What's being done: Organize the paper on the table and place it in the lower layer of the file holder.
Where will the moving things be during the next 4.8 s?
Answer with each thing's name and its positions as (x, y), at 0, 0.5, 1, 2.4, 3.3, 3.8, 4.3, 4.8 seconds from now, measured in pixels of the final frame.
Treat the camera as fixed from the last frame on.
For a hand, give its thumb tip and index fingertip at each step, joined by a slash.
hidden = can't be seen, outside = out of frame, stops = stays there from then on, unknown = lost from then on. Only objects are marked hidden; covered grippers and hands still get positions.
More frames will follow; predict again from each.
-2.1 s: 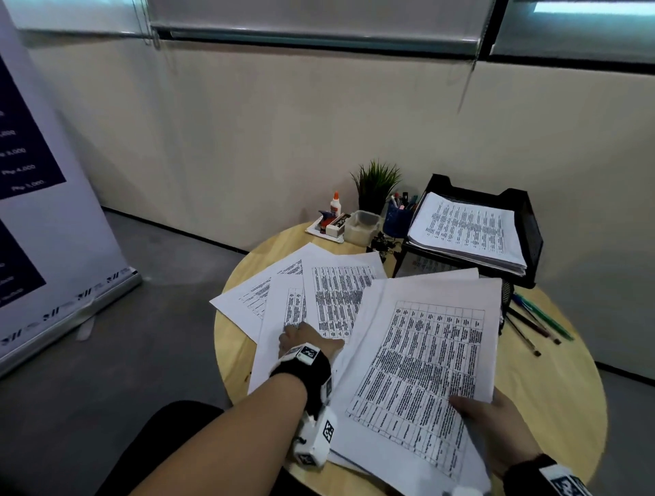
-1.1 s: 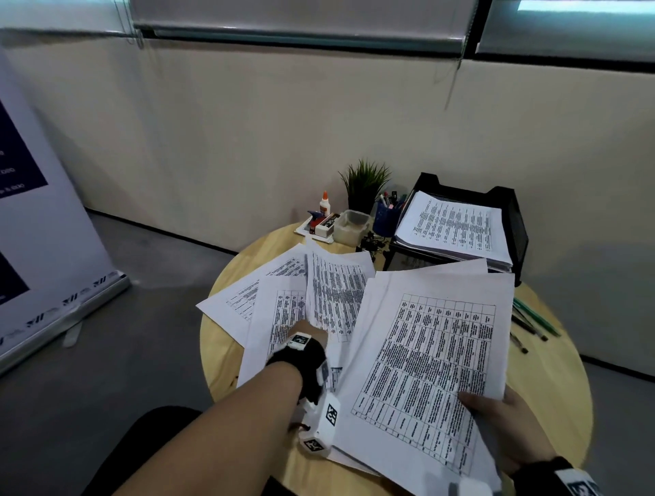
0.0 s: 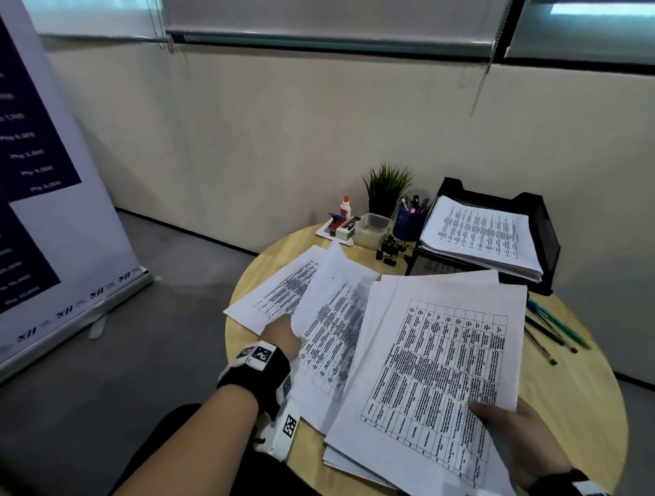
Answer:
stack of printed papers: (432, 380) (431, 379) (429, 377) (403, 407) (471, 303) (464, 335) (464, 335) (480, 345)
printed paper sheet: (336, 332) (318, 320) (331, 319) hidden hidden hidden hidden hidden
printed paper sheet: (281, 291) (271, 279) (290, 282) hidden hidden hidden hidden hidden
left hand: (291, 335)/(290, 329) (270, 315)/(259, 300) (299, 326)/(291, 318) (362, 393)/(349, 380) (395, 304)/(391, 285) (392, 294)/(380, 280) (403, 328)/(381, 310) (407, 283)/(399, 276)

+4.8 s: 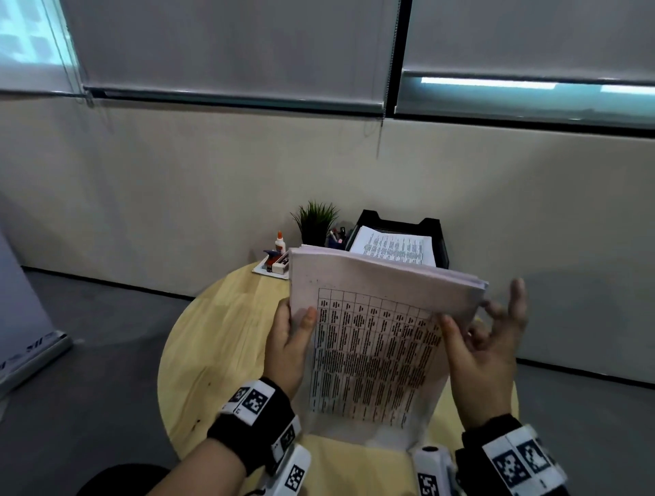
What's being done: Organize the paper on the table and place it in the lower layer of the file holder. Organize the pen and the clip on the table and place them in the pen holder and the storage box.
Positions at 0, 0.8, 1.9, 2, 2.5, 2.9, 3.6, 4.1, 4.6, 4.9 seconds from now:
stack of printed papers: (374, 348) (376, 324) (375, 341) (376, 338) (373, 376) (376, 383) (382, 320) (383, 305) (383, 308) (385, 310)
left hand: (314, 305)/(312, 300) (305, 291)/(311, 294) (327, 351)/(323, 336) (327, 371)/(325, 360) (334, 403)/(332, 381) (312, 441)/(340, 400) (340, 334)/(345, 317) (348, 304)/(345, 296) (347, 306)/(340, 302) (361, 311)/(364, 311)
right hand: (444, 321)/(519, 280) (408, 339)/(406, 328) (392, 368)/(398, 353) (389, 384)/(391, 373) (391, 420)/(397, 413) (397, 420)/(395, 407) (418, 356)/(415, 343) (421, 321)/(417, 310) (418, 323)/(424, 331) (448, 334)/(452, 340)

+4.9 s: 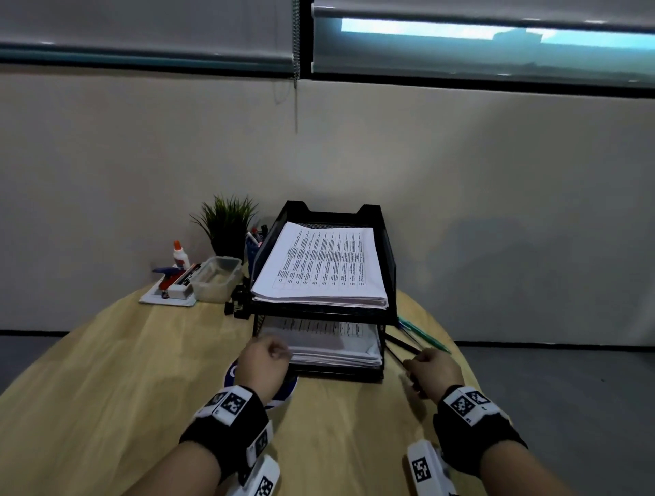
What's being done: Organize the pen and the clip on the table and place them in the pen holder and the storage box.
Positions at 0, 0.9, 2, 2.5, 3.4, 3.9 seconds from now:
purple and black pens: (401, 348) (404, 345) (411, 373) (275, 345) (151, 239) (139, 255)
green and blue pens: (422, 335) (421, 333) (428, 347) (409, 350) (263, 224) (271, 204)
left hand: (286, 351)/(290, 351) (415, 366)/(401, 333) (406, 410)/(410, 376) (271, 372)/(273, 364) (156, 252)/(163, 252) (143, 255)/(149, 255)
right hand: (405, 361)/(410, 369) (431, 355)/(433, 329) (439, 379)/(443, 364) (408, 375)/(400, 369) (245, 225)/(243, 215) (264, 202)/(253, 203)

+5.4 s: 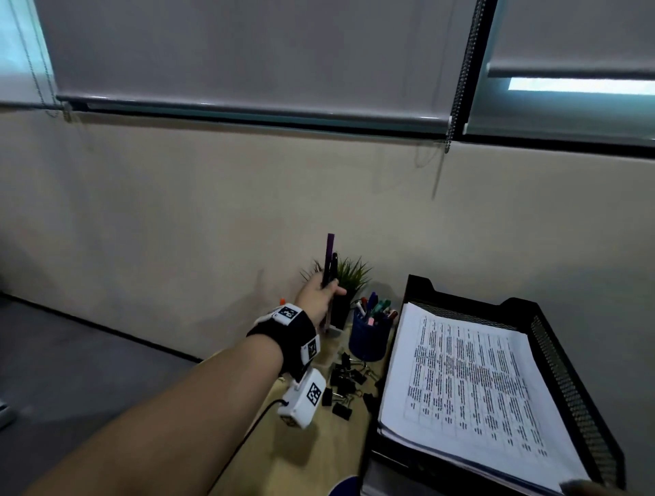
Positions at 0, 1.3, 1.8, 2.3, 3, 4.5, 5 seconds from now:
black binder clip: (342, 410) (342, 410) (342, 410) hidden hidden (319, 362) (319, 362)

